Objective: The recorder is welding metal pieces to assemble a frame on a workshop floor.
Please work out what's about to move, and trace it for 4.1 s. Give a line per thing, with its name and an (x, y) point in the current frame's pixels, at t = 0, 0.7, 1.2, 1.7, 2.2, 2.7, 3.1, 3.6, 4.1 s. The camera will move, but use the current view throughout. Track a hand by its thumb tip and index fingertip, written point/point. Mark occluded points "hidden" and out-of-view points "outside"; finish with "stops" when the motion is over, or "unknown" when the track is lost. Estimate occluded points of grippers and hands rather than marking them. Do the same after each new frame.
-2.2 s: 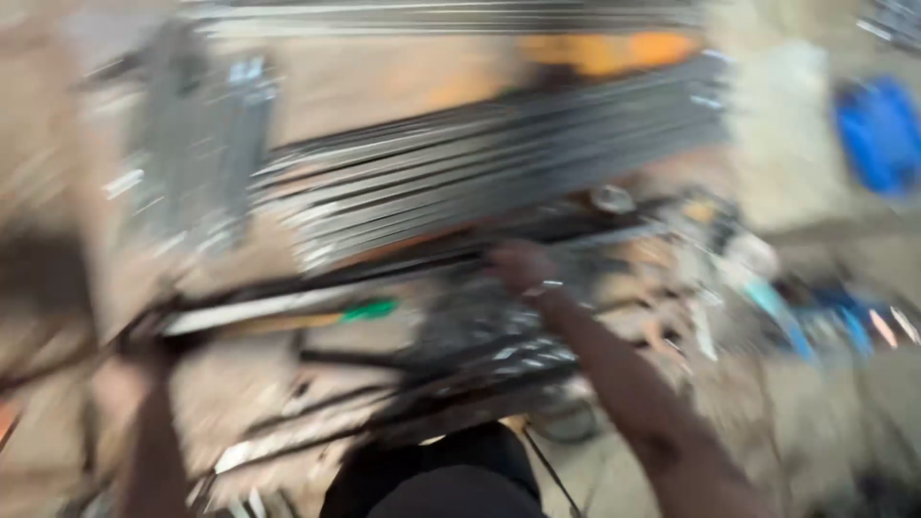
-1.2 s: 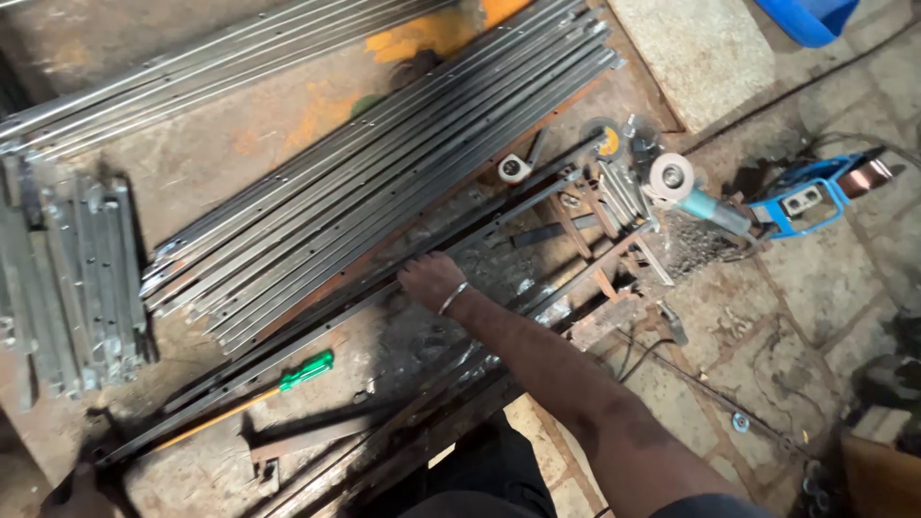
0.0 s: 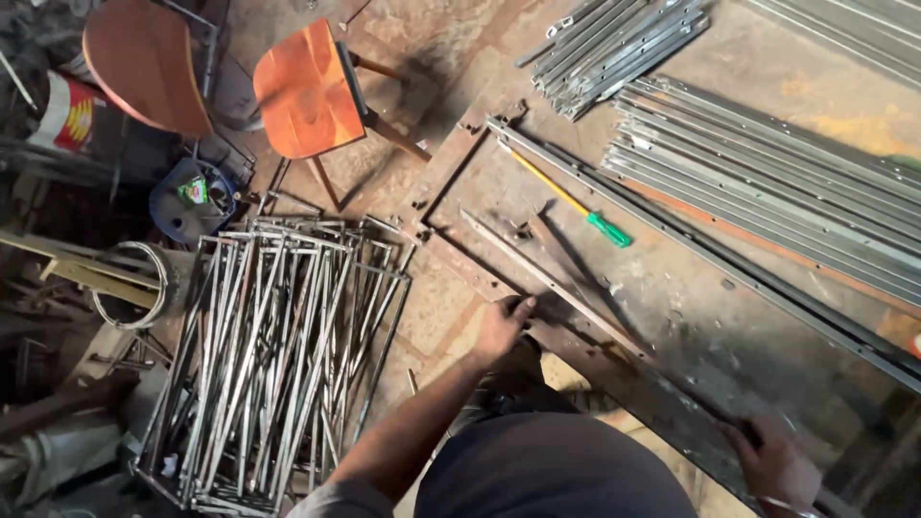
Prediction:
long square steel tube with holes: (655, 363) (808, 353) (646, 391) (571, 339) (594, 366) (529, 312) (548, 347) (580, 353) (578, 377)
left hand: (534, 300)/(530, 304) (714, 420)/(731, 378) (646, 442)/(637, 397) (538, 335)/(536, 313) (438, 217)/(421, 208) (698, 299)/(686, 287) (691, 306)/(679, 291) (616, 282)/(606, 267) (604, 275)/(593, 259)
right hand: (725, 427)/(740, 421) (807, 486)/(804, 483) unknown

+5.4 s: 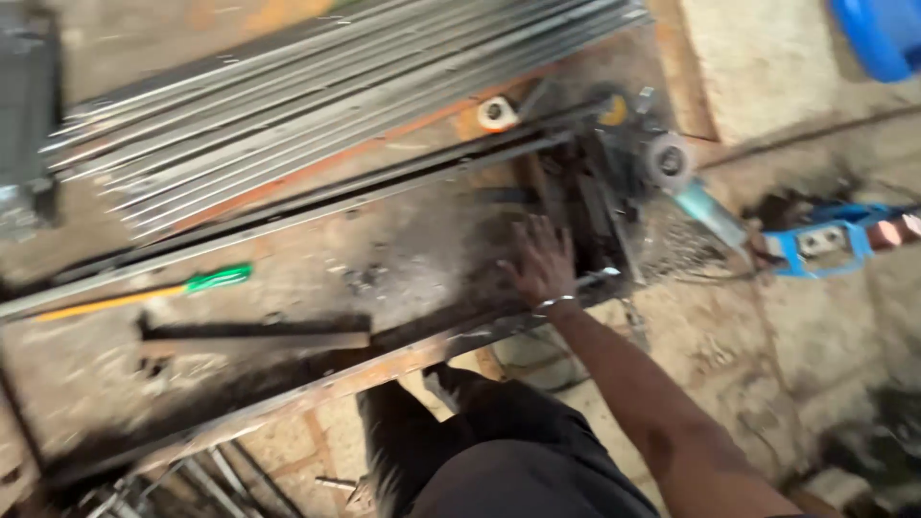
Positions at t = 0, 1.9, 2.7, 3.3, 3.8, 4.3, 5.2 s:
short mitred steel tube: hidden (152, 162) (235, 348) (159, 425) (229, 397) (175, 429) (191, 379)
short mitred steel tube: hidden (127, 157) (432, 285) (486, 222) (476, 261) stops
left hand: (201, 320)/(192, 329) (183, 206)/(178, 217) (219, 411)/(231, 408) (165, 498)/(191, 494) (222, 467)/(246, 455) (169, 499)/(174, 486) (197, 440)/(186, 444)
right hand: (500, 265)/(518, 223) (449, 380)/(465, 342) (428, 264)/(428, 272) (483, 243)/(504, 239) (402, 299)/(412, 291) (202, 426)/(220, 411) (207, 385)/(215, 372)

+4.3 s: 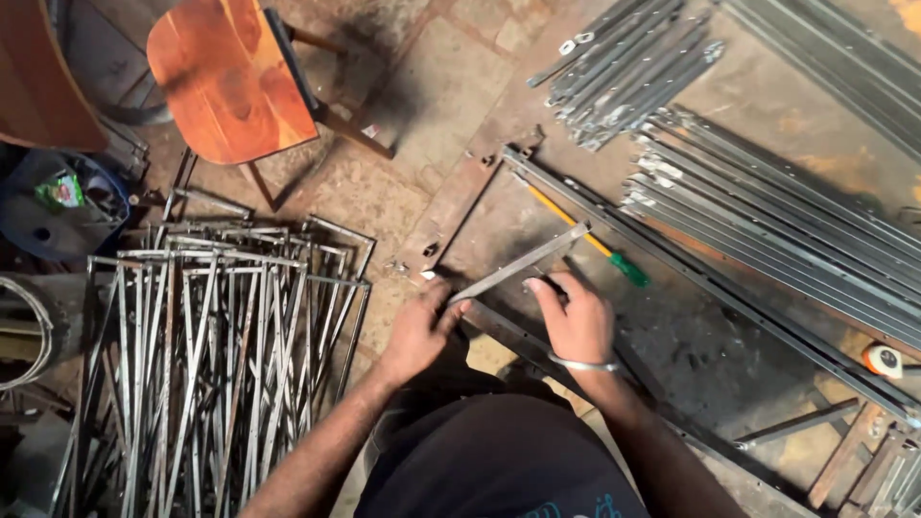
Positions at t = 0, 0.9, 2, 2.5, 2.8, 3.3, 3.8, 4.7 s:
long square steel tube with holes: (705, 283) (705, 283) (701, 262) (696, 267) (693, 267) (693, 270) (666, 235) (666, 235)
long square steel tube with holes: (612, 399) (612, 399) (612, 399) (612, 399) (612, 399) (612, 399) (612, 399) (596, 365)
short mitred steel tube: (515, 266) (484, 209) (489, 211) (490, 213) (488, 212) (486, 212) (495, 192) (488, 189)
left hand: (467, 305)/(465, 294) (461, 261)/(447, 251) (486, 219)/(477, 227) (497, 215)/(480, 223) (495, 213)/(478, 225) (493, 214)/(477, 226) (495, 196)/(487, 205) (490, 195)/(476, 201)
right hand: (530, 286)/(538, 285) (477, 220)/(485, 216) (587, 215)/(600, 199) (585, 218)/(597, 208) (582, 218)/(595, 207) (581, 216)/(595, 208) (571, 219)/(594, 199) (506, 315)/(517, 309)

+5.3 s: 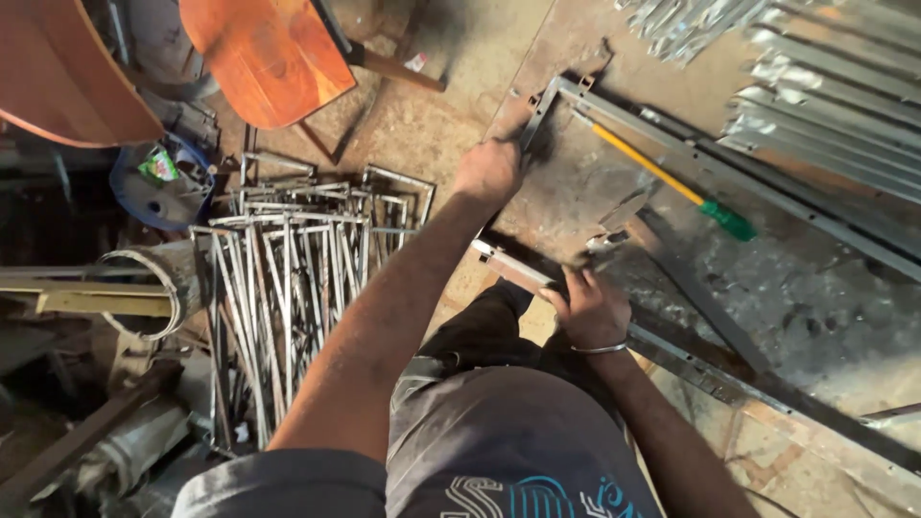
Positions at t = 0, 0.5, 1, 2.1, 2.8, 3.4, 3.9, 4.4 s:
long square steel tube with holes: (763, 190) (763, 190) (785, 154) (786, 142) (800, 132) (800, 132) (800, 132) (888, 155)
long square steel tube with holes: (676, 353) (699, 328) (699, 328) (699, 328) (716, 318) (707, 313) (738, 328) (738, 328)
short mitred steel tube: (520, 148) (514, 145) (512, 153) (519, 126) (553, 115) (546, 116) (560, 123) (568, 121)
left hand: (522, 157)/(510, 165) (523, 149)/(508, 164) (507, 162)/(504, 172) (524, 134)/(515, 146) (561, 116)/(545, 127) (557, 120)/(539, 131) (574, 122)/(553, 134) (583, 117)/(561, 128)
right hand: (552, 287)/(569, 266) (636, 146)/(657, 117) (622, 119)/(635, 107) (630, 104)/(646, 93) (594, 260)/(604, 247) (587, 258)/(598, 256) (680, 198)/(711, 173) (782, 134)/(805, 116)

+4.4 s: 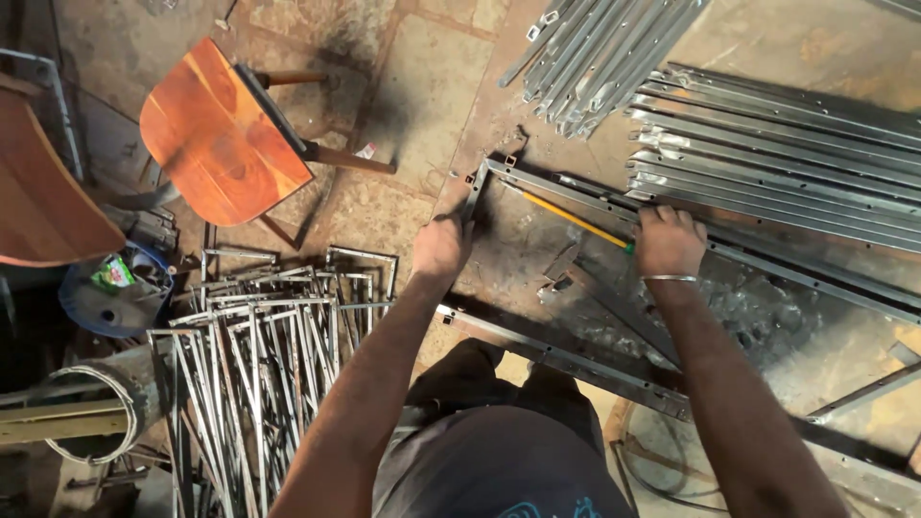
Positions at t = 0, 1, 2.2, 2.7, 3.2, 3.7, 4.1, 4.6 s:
long square steel tube with holes: (712, 245) (643, 211) stops
short mitred steel tube: (463, 223) (393, 184) stops
short mitred steel tube: (866, 394) (866, 394) (895, 498) (889, 481) (886, 461) (861, 438) (862, 421) (854, 415)
left hand: (472, 223)/(457, 230) (644, 305)/(630, 285) outside outside (815, 481)/(791, 454) (889, 483)/(851, 461) (905, 443)/(868, 427) (895, 435)/(870, 421)
right hand: (633, 231)/(646, 217) (632, 486)/(652, 485) outside (859, 503)/(875, 511) (877, 479)/(893, 488) (866, 462)/(881, 467) (862, 457)/(872, 456) (855, 451)/(869, 455)

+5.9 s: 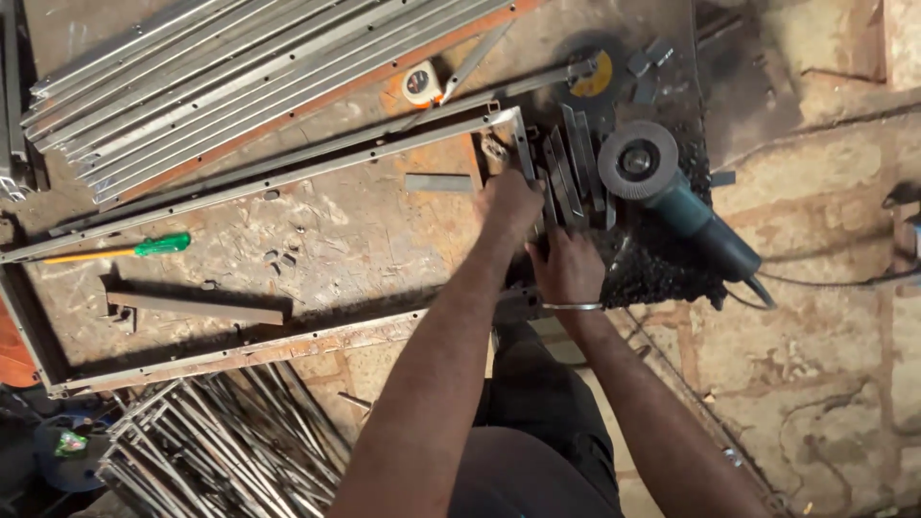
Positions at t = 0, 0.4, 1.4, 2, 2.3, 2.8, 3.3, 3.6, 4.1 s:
long square steel tube with holes: (302, 337) (302, 337) (329, 335) (310, 343) stops
short mitred steel tube: (532, 187) (531, 190) (532, 205) (539, 209) (538, 211) (538, 209) (547, 211) (542, 206) (516, 223)
MIG welding torch: (616, 356) (616, 356) (616, 356) (616, 356) (616, 356) (638, 390) (735, 439) (689, 362) (579, 270)
left hand: (542, 184)/(521, 186) (539, 175)/(519, 191) (539, 184)/(524, 198) (546, 187)/(526, 203) (545, 193)/(527, 213) (543, 194)/(529, 207) (551, 196)/(537, 210) (544, 189)/(533, 206) (523, 206)/(513, 230)
right hand: (530, 247)/(548, 240) (533, 236)/(546, 237) (524, 322)/(559, 294) (591, 342)/(597, 332) (605, 380)/(637, 358) (642, 417)/(656, 415) (680, 472)/(695, 437) (672, 397)/(665, 388) (574, 306)/(578, 308)

